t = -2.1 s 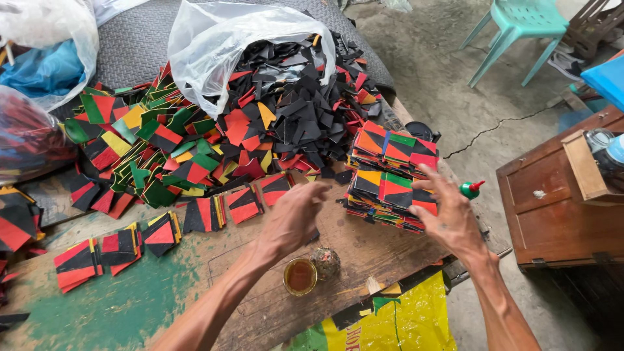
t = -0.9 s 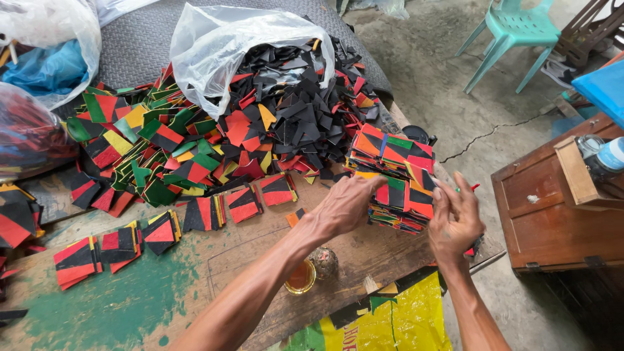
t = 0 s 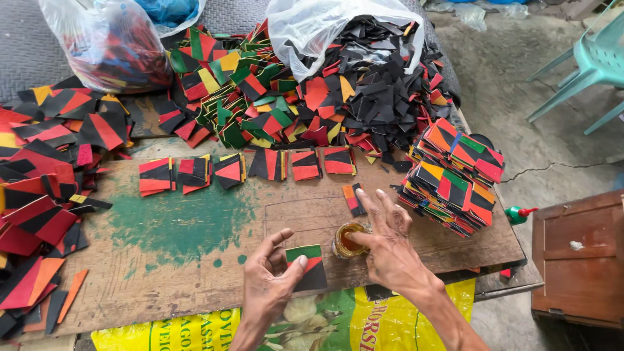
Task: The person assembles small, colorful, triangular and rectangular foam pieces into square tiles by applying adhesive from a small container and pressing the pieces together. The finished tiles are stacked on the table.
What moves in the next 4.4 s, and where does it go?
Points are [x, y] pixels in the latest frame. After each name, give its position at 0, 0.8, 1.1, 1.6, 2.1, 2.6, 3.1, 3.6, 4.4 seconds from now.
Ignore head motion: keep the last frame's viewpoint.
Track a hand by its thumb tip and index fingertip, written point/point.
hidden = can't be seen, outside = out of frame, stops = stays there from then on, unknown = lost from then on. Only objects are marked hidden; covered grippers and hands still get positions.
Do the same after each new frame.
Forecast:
green, red and black foam tile with yellow-striped reverse: [307, 267] [309, 257] [306, 261] [313, 269] [314, 269] [312, 266] [308, 259] [310, 263] [295, 263]
left hand: [304, 259]/[291, 231] [288, 274]/[302, 250] [292, 282]/[300, 251] [312, 270]/[316, 254] [322, 279]/[321, 251] [317, 279]/[317, 252] [318, 271]/[312, 244] [312, 274]/[312, 246] [302, 268]/[294, 240]
right hand: [375, 257]/[349, 236] [380, 254]/[358, 249] [379, 257]/[356, 251] [342, 272]/[341, 243] [341, 276]/[337, 243] [336, 284]/[334, 250] [331, 295]/[331, 267] [336, 296]/[329, 260] [376, 263]/[354, 251]

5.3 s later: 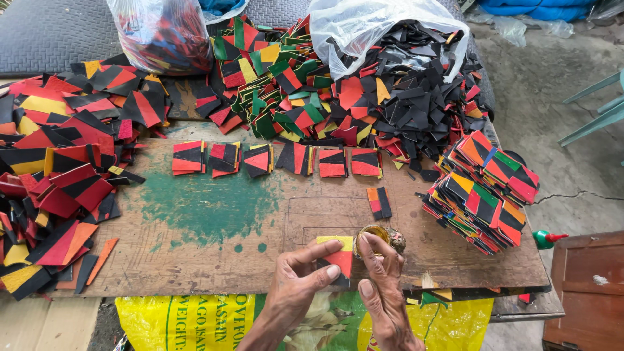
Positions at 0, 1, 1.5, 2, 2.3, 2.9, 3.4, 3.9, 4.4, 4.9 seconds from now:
green, red and black foam tile with yellow-striped reverse: [335, 259] [332, 250] [329, 249] [337, 256] [337, 216] [380, 203] stops
left hand: [334, 273]/[339, 247] [337, 267]/[334, 238] [334, 264]/[332, 237] [337, 270]/[341, 242] [334, 225]/[340, 205] [380, 204]/[377, 191] [380, 210]/[376, 194] [376, 197]/[374, 186] [355, 219]/[352, 200] [353, 220]/[350, 201]
right hand: [365, 284]/[361, 240] [357, 295]/[350, 260] [359, 300]/[354, 271] [359, 291]/[354, 255] [447, 255]/[441, 226] [452, 260]/[455, 235] [493, 272]/[500, 251] [512, 235]/[544, 204] [518, 227]/[535, 201] [520, 222]/[537, 203]

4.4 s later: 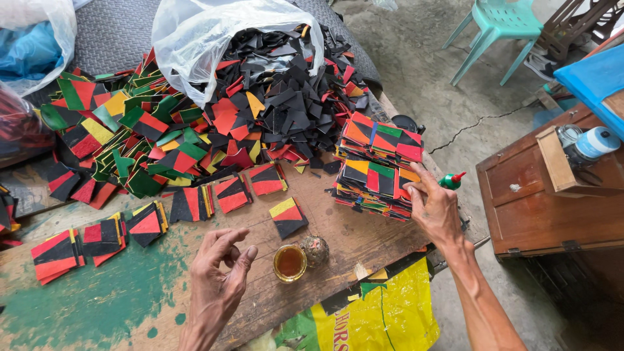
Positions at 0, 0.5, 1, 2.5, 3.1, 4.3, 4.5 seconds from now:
orange, black and red striped foam tile: [409, 185] [409, 183] [400, 197] [261, 292] [262, 289] [252, 282] [248, 285]
left hand: [254, 250]/[245, 231] [251, 252]/[243, 234] [278, 276]/[277, 261] [256, 302]/[254, 269] [258, 301]/[258, 267] [246, 295]/[245, 264] [243, 297]/[241, 267]
right hand: [409, 191]/[413, 163] [409, 185]/[415, 163] [429, 203]/[454, 184] [286, 289]/[274, 263] [281, 305]/[270, 271] [270, 344]/[259, 310] [273, 342]/[259, 306]

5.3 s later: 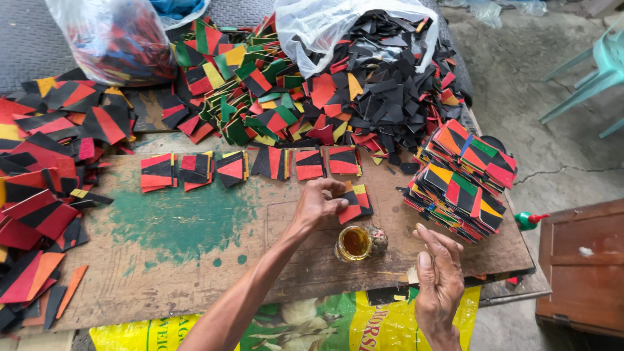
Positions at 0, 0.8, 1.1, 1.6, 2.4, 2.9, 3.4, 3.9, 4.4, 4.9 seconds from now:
black foam tile with yellow wedge: [437, 178] [437, 178] [437, 178] [436, 181] [425, 198] [292, 249] [294, 257] [303, 259] [323, 261] [320, 260]
left hand: [344, 201]/[343, 187] [352, 205]/[349, 196] [353, 198]/[353, 191] [343, 206]/[344, 186] [345, 207]/[335, 164] [287, 245]/[279, 216] [290, 254]/[288, 239] [305, 261]/[306, 241] [324, 272]/[328, 242] [322, 270]/[325, 241]
right hand: [423, 255]/[420, 229] [462, 243]/[469, 220] [455, 190]/[470, 158] [442, 193]/[450, 154] [454, 204]/[472, 184] [379, 259]/[348, 237] [382, 266]/[360, 255] [381, 266]/[356, 256] [343, 282]/[343, 237] [342, 289]/[335, 251]

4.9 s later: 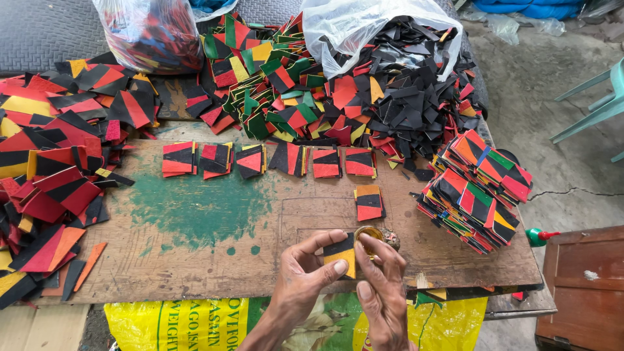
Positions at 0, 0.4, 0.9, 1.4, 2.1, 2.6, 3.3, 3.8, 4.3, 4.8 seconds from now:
black foam tile with yellow wedge: [339, 255] [335, 249] [342, 260] [323, 232] [330, 244] [327, 255] [328, 202] [340, 198] stops
left hand: [344, 265]/[345, 238] [340, 258]/[338, 230] [343, 269]/[345, 241] [324, 242]/[301, 196] [325, 251]/[322, 233] [322, 271]/[328, 268] [320, 203]/[328, 193] [338, 200]/[337, 185] [341, 207]/[339, 199] [335, 206]/[336, 190]
right hand: [363, 285]/[356, 247] [372, 296]/[358, 275] [365, 280]/[358, 241] [392, 269]/[378, 250] [388, 269]/[372, 255] [390, 268]/[371, 254] [397, 273]/[377, 252] [502, 265]/[516, 240] [513, 228]/[533, 199] [477, 221]/[494, 178]

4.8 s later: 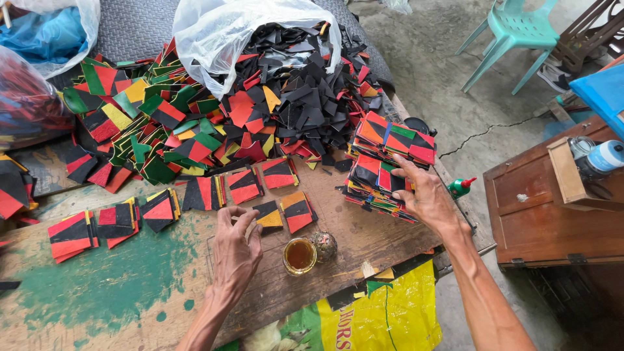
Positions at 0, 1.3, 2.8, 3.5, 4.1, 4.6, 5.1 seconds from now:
crimson and black foam tile with green/yellow end stripe: [392, 178] [287, 268] [277, 264] [255, 269] [262, 280] [273, 278] [278, 277]
left hand: [259, 228]/[255, 211] [290, 273]/[291, 248] [277, 271]/[277, 244] [255, 273]/[248, 247] [264, 286]/[256, 244] [275, 292]/[277, 267] [282, 291]/[282, 264]
right hand: [396, 196]/[396, 153] [318, 268]/[323, 236] [306, 322]/[296, 294] [321, 271]/[301, 267] [316, 271]/[301, 263] [305, 283]/[306, 248] [305, 283]/[301, 251]

